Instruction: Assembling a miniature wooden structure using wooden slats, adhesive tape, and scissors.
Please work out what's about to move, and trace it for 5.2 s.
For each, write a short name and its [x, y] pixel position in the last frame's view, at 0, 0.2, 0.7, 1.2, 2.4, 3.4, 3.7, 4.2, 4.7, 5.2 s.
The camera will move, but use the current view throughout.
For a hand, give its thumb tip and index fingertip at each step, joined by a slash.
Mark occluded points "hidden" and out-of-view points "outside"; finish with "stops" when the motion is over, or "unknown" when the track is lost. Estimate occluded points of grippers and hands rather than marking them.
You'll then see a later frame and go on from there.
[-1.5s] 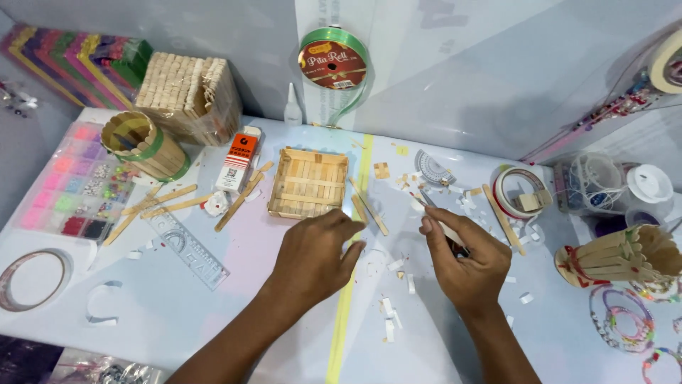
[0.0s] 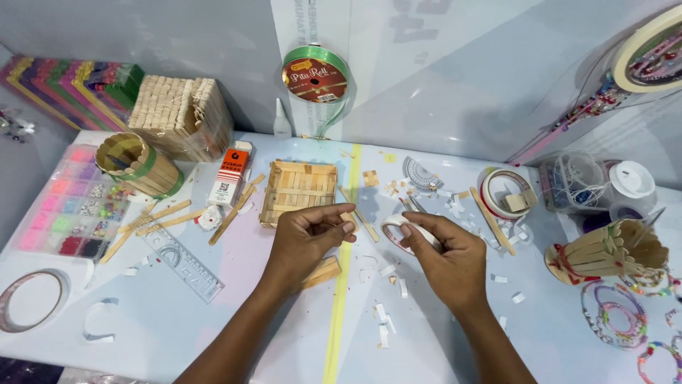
white adhesive tape roll: [410, 234] [404, 236] [388, 245] [384, 249] [389, 254] [385, 249] [385, 249] [385, 251] stops
small wooden slat piece: [347, 218] [343, 215] [353, 226] [355, 228] [355, 240] hidden hidden hidden hidden hidden
left hand: [351, 229]/[353, 209] [346, 225]/[348, 205] [361, 235]/[362, 219] [362, 239]/[363, 223] [365, 252]/[370, 235] [357, 237]/[362, 234] [358, 237]/[364, 235] stops
right hand: [406, 231]/[404, 215] [397, 234]/[398, 217] [372, 242]/[376, 230] [373, 245]/[377, 236] [369, 251]/[372, 245] [378, 246]/[374, 239] [378, 248]/[372, 238] [378, 247]/[372, 238] [374, 247]/[368, 240] [369, 245]/[370, 236]

